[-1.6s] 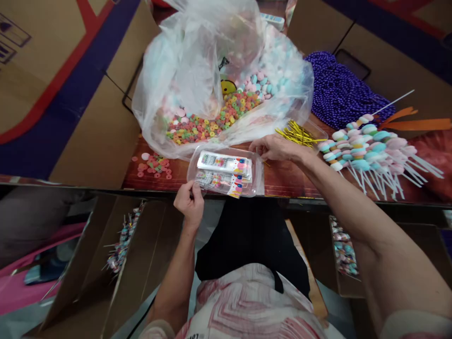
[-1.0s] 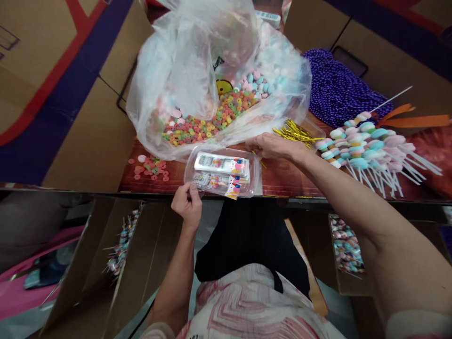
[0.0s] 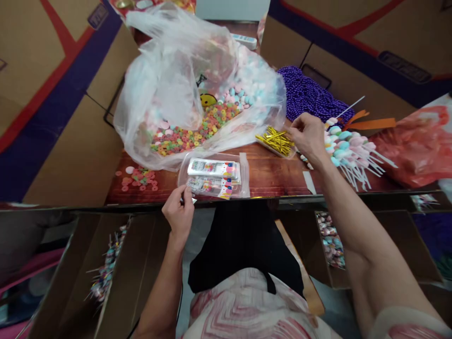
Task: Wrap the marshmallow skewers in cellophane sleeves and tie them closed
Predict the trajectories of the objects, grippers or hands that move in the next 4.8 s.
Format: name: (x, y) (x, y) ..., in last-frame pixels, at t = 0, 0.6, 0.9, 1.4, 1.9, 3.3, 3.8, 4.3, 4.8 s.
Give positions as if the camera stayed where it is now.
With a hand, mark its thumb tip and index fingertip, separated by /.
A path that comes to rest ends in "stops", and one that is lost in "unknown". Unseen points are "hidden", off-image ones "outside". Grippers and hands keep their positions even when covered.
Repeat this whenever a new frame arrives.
clear plastic tray of printed sleeves: (213, 176) (233, 165) stops
clear tray of gold twist ties: (277, 141) (272, 145) (281, 153) stops
printed cellophane sleeve: (191, 198) (210, 199) (229, 196) (264, 193) (256, 194) (250, 197) (245, 194) (246, 201) (257, 199)
left hand: (189, 189)/(190, 188) (208, 175)/(208, 181) (229, 172)/(225, 178) (262, 181)/(261, 183) (249, 181)/(243, 186) (240, 189)/(238, 190) (230, 185)/(229, 185) (237, 189)/(234, 190) (252, 194)/(245, 192)
right hand: (288, 129)/(286, 128) (275, 158)/(273, 160) (274, 170)/(270, 171) (273, 198)/(274, 204) (269, 197)/(266, 201) (275, 189)/(275, 208) (266, 211)/(261, 202) (248, 214)/(241, 211) (263, 207)/(254, 208)

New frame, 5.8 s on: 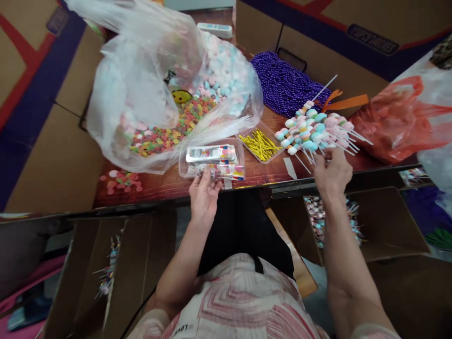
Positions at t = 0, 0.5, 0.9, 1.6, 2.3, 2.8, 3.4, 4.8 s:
printed cellophane sleeve: (222, 172) (213, 170) (214, 171) (210, 179) (207, 181) (210, 182) (210, 186) (209, 182)
pastel marshmallow skewer: hidden (288, 147) (250, 178) (235, 187) (217, 187) (214, 186) (214, 190) (209, 182)
left hand: (209, 165)/(206, 168) (201, 167)/(202, 170) (200, 167)/(200, 172) (197, 172)/(199, 170) (204, 174)/(211, 179) (207, 175)/(217, 178) (206, 176)/(214, 180) (217, 197)/(225, 188)
right hand: (315, 156)/(317, 155) (303, 167)/(299, 168) (273, 193)/(268, 194) (257, 198)/(254, 201) (244, 203)/(238, 205) (235, 201)/(233, 208) (234, 202)/(232, 209) (219, 195)/(221, 212)

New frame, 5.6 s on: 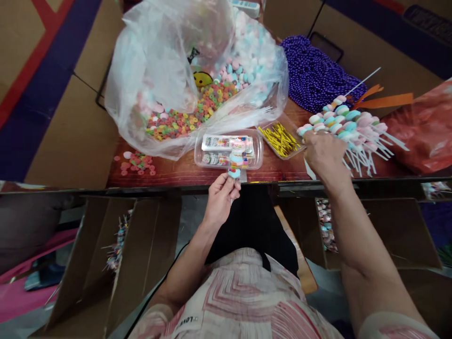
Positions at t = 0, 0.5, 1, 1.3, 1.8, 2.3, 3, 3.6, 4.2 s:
printed cellophane sleeve: (236, 164) (245, 168) (247, 168) (253, 171) (245, 169) (264, 174) (298, 203) hidden hidden
pastel marshmallow skewer: (236, 165) (245, 169) (247, 169) (253, 172) (245, 170) (264, 176) (298, 204) hidden hidden
gold twist tie: hidden (234, 182) (235, 184) (244, 192) (247, 193) (259, 193) (302, 222) hidden hidden
left hand: (238, 177)/(235, 182) (240, 185)/(234, 186) (240, 182)/(234, 189) (246, 187)/(242, 190) (246, 187)/(240, 190) (261, 193)/(258, 194) (311, 224)/(303, 221) (278, 165)/(279, 165) (234, 139)/(234, 144)
right hand: (313, 141)/(305, 142) (240, 187)/(244, 192) (242, 188)/(246, 193) (243, 192)/(243, 189) (253, 190)/(247, 192) (263, 197)/(256, 202) (304, 229)/(296, 235) (320, 222)/(315, 221) (274, 197)/(268, 198)

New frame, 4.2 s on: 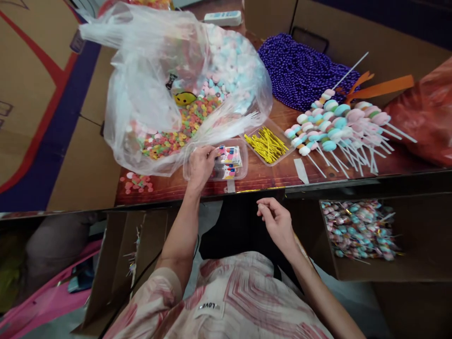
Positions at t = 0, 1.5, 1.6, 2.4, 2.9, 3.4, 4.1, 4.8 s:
printed cellophane sleeve: (220, 153) (260, 183) (262, 183) (250, 163) (247, 155) (245, 160) (242, 163) (249, 166)
pastel marshmallow skewer: hidden hidden hidden hidden (291, 157) (277, 172) (261, 177) (250, 168)
left hand: (217, 150)/(219, 155) (250, 174)/(249, 178) (253, 174)/(252, 177) (234, 152)/(232, 156) (229, 151)/(230, 153) (236, 148)/(231, 154) (241, 151)/(239, 156) (252, 160)/(253, 164)
right hand: (260, 205)/(255, 207) (283, 178)/(279, 198) (289, 174)/(281, 194) (317, 147)/(316, 152) (315, 181)/(310, 182) (308, 193)/(303, 193) (285, 196)/(281, 199) (274, 196)/(272, 204)

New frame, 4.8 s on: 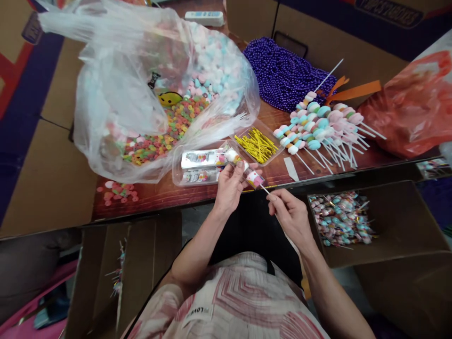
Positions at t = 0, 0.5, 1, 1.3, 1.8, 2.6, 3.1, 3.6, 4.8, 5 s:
printed cellophane sleeve: (243, 167) (240, 164) (216, 149) (226, 153) (232, 148) (259, 159) (268, 168) (268, 168) (324, 200) (323, 206)
pastel marshmallow skewer: (244, 169) (240, 164) (217, 150) (226, 154) (232, 149) (259, 160) (268, 169) (267, 170) (324, 201) (323, 207)
gold twist tie: hidden hidden hidden hidden (258, 156) (242, 177) (256, 191) (262, 192) (296, 217) (302, 222)
left hand: (247, 161)/(247, 165) (253, 173)/(252, 172) (227, 166)/(228, 163) (231, 168)/(228, 169) (232, 164)/(230, 170) (248, 176)/(242, 185) (260, 184)/(254, 190) (264, 189)/(258, 189) (334, 233)/(327, 233) (334, 234)/(318, 225)
right hand: (269, 195)/(267, 203) (253, 191)/(252, 197) (256, 159)/(255, 168) (259, 144)/(260, 152) (258, 151)/(259, 153) (250, 182)/(252, 189) (258, 189)/(260, 192) (267, 193)/(262, 193) (324, 235)/(319, 233) (307, 238)/(306, 230)

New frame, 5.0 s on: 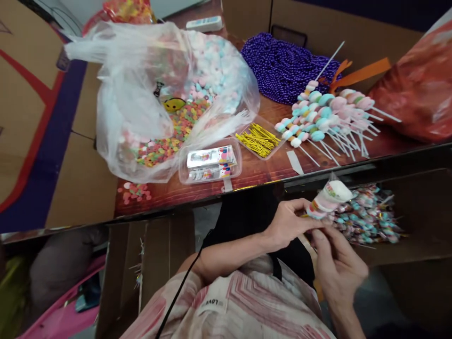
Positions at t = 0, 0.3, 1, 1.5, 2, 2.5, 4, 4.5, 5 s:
printed cellophane sleeve: hidden hidden (217, 173) (236, 181) (236, 172) (247, 185) (247, 157) (241, 153) (238, 160)
pastel marshmallow skewer: hidden hidden hidden hidden hidden hidden hidden (298, 137) (278, 170)
left hand: (338, 226)/(324, 219) (324, 219)/(317, 217) (221, 178)/(226, 177) (232, 178)/(238, 180) (235, 186)/(243, 190) (246, 178)/(246, 185) (231, 150)/(230, 156) (225, 151)/(228, 153) (227, 150)/(227, 157)
right hand: (312, 233)/(312, 225) (292, 221)/(291, 224) (310, 196)/(313, 196) (253, 180)/(245, 187) (249, 174)/(250, 183) (269, 179)/(267, 196) (348, 101)/(351, 114) (326, 154)/(319, 156) (311, 184)/(304, 186)

